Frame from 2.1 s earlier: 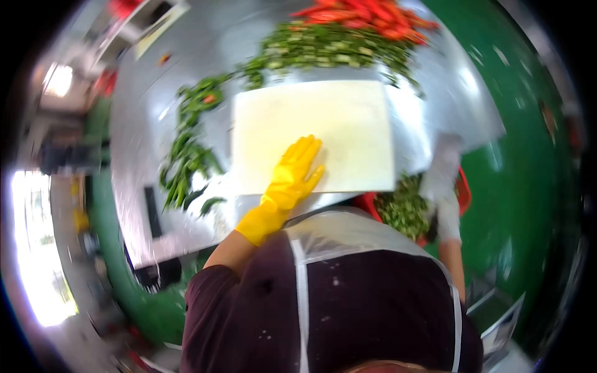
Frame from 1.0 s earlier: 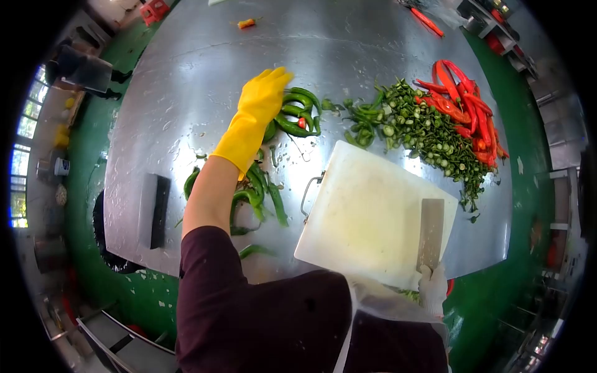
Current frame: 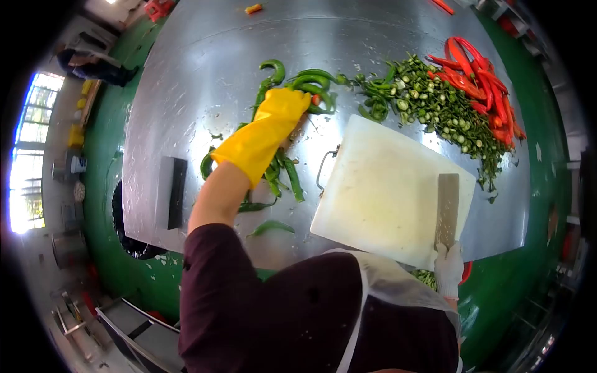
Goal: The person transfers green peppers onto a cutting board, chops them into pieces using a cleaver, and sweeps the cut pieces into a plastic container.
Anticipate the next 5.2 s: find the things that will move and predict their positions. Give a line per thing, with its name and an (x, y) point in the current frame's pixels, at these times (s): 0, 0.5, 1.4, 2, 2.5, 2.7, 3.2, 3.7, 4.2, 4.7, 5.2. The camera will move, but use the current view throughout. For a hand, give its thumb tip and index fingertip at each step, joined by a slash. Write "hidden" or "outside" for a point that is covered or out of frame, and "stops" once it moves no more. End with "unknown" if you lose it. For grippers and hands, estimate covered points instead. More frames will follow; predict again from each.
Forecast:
bunch of green peppers: (300, 104) (293, 87) (222, 79) (409, 204) (403, 200) stops
straight green pepper: hidden hidden hidden hidden hidden hidden hidden (231, 150) (352, 186) (364, 173) (362, 187)
curved green pepper: hidden hidden hidden hidden hidden hidden hidden (225, 166) (277, 158) (348, 186) (384, 168)
short green pepper: hidden hidden hidden hidden (262, 145) (267, 149) (281, 159) stops
left hand: (298, 107)/(303, 102) (301, 98)/(304, 88) (232, 90)/(229, 80) (401, 199)/(396, 167) (282, 164)/(276, 144) (299, 176)/(301, 157) (252, 148)/(242, 138) (230, 129)/(241, 130) (296, 147)/(285, 133) (357, 185)/(339, 167) (380, 167)/(390, 158)

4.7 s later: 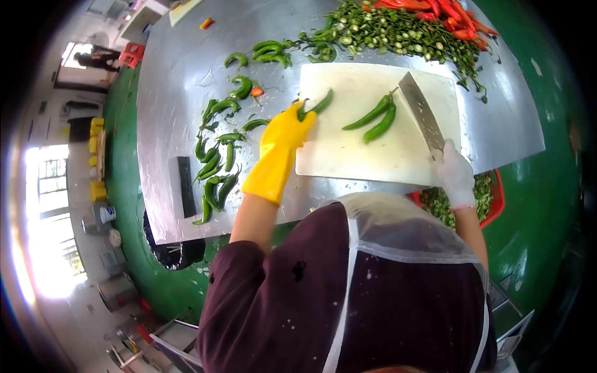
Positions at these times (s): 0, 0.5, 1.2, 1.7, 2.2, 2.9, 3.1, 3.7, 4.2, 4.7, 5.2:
steel cleaver: (422, 112) (423, 114) (422, 112) (425, 113) (438, 113) (442, 123) (436, 141) (420, 134) (444, 118) (429, 97) (438, 104)
bunch of green peppers: (376, 118) (376, 118) (376, 118) (394, 116) (382, 123) (404, 132) (405, 132) (399, 132) (391, 152) stops
straight green pepper: (322, 103) (330, 118) hidden hidden (381, 96) (397, 93) (397, 93) (397, 93) (397, 93) (373, 77) (364, 80)
curved green pepper: (302, 113) (324, 90) (345, 87) (407, 101) (400, 97) (418, 92) (418, 92) (418, 92) (418, 92) (418, 92) (408, 79)
left hand: (316, 114)/(301, 108) (337, 94)/(344, 83) (336, 94)/(330, 78) (399, 127)/(384, 89) (375, 102)/(375, 89) (400, 148)/(407, 124) (403, 146)/(408, 121) (398, 143)/(399, 129) (385, 111)/(379, 96) (367, 86)/(362, 73) (398, 95)/(394, 81)
right hand: (435, 152)/(447, 151) (435, 152)/(445, 153) (436, 154)/(446, 155) (437, 154)/(446, 155) (443, 151)/(452, 151) (451, 170)/(459, 173) (451, 186)/(458, 187) (442, 177)/(449, 177) (462, 150)/(468, 151) (449, 132)/(456, 133) (453, 147)/(460, 149)

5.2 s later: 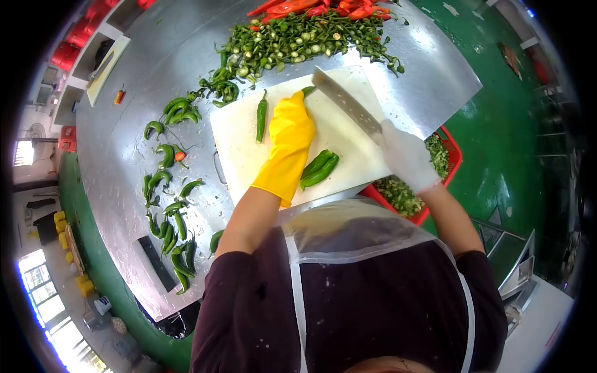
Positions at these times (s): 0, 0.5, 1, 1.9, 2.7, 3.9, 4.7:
steel cleaver: (347, 102) (333, 75) (282, 93) (384, 138) (391, 161) (372, 147) (371, 144)
bunch of green peppers: (319, 169) (319, 169) (319, 169) (352, 153) (357, 157) (351, 154) (361, 157)
straight green pepper: (261, 117) (261, 117) (275, 110) (365, 138) (369, 136) (367, 130) (371, 130)
curved green pepper: (305, 92) (302, 146) (298, 153) (346, 143) (347, 138) (340, 137) (342, 142)
left hand: (306, 108)/(298, 95) (289, 130)/(287, 124) (273, 121)/(272, 114) (354, 165)/(351, 128) (349, 145)/(348, 134) (346, 146)/(347, 141) (360, 148)/(345, 114)
right hand: (377, 138)/(386, 136) (363, 103)/(368, 102) (324, 105)/(327, 104) (406, 181)/(406, 176) (389, 194)/(383, 191) (371, 185)/(363, 183) (375, 180)/(370, 180)

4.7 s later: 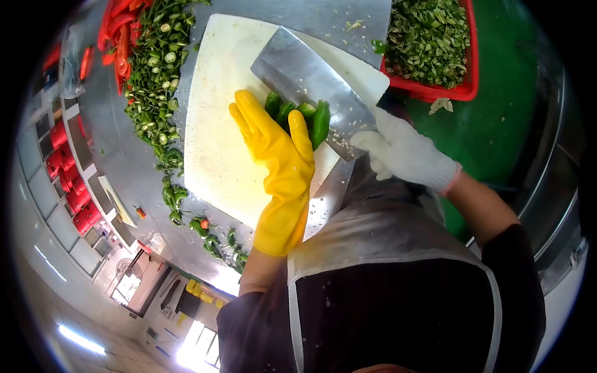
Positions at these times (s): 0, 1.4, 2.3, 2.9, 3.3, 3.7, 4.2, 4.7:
steel cleaver: (315, 86) (270, 51) (224, 132) (228, 148) (211, 147) (229, 152) (232, 167) (240, 176)
bunch of green peppers: (313, 121) (299, 132) (252, 139) (247, 142) (252, 153) (240, 139) (237, 142) (230, 158)
left hand: (302, 113)/(245, 97) (328, 148)/(249, 115) (258, 157)/(243, 152) (260, 156)/(245, 158) (259, 167)/(238, 169) (263, 164)/(249, 163) (261, 175)/(255, 175) (245, 198)/(233, 205)
right hand: (355, 139)/(358, 127) (349, 84)/(364, 68) (291, 120)/(289, 105) (282, 132)/(295, 115) (275, 134)/(276, 113) (285, 136)/(285, 121) (285, 147)/(284, 134) (285, 160)/(284, 144)

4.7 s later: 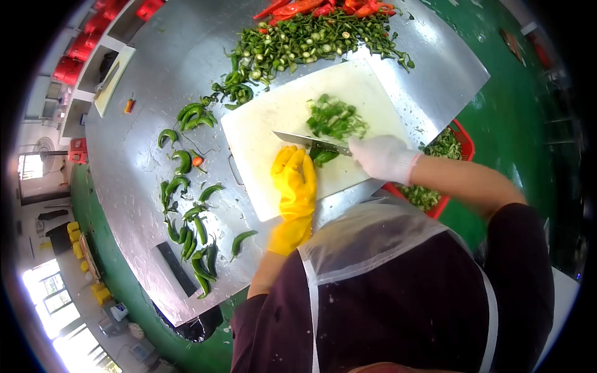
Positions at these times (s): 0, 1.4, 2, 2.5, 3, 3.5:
steel cleaver: (312, 144) (364, 98) (390, 100) (479, 131) (455, 122) (390, 125)
bunch of green peppers: (332, 127) (360, 136) (399, 121) (477, 150) hidden hidden
left hand: (305, 158)/(301, 152) (371, 184)/(330, 149) (404, 142)/(377, 106) (477, 156)/(481, 129) (389, 143)/(384, 130) (236, 215)/(243, 189)
right hand: (359, 157)/(361, 150) (404, 107)/(407, 105) (425, 102)/(423, 98) (496, 156)/(500, 155) (461, 158)/(462, 151) (403, 152)/(405, 140)

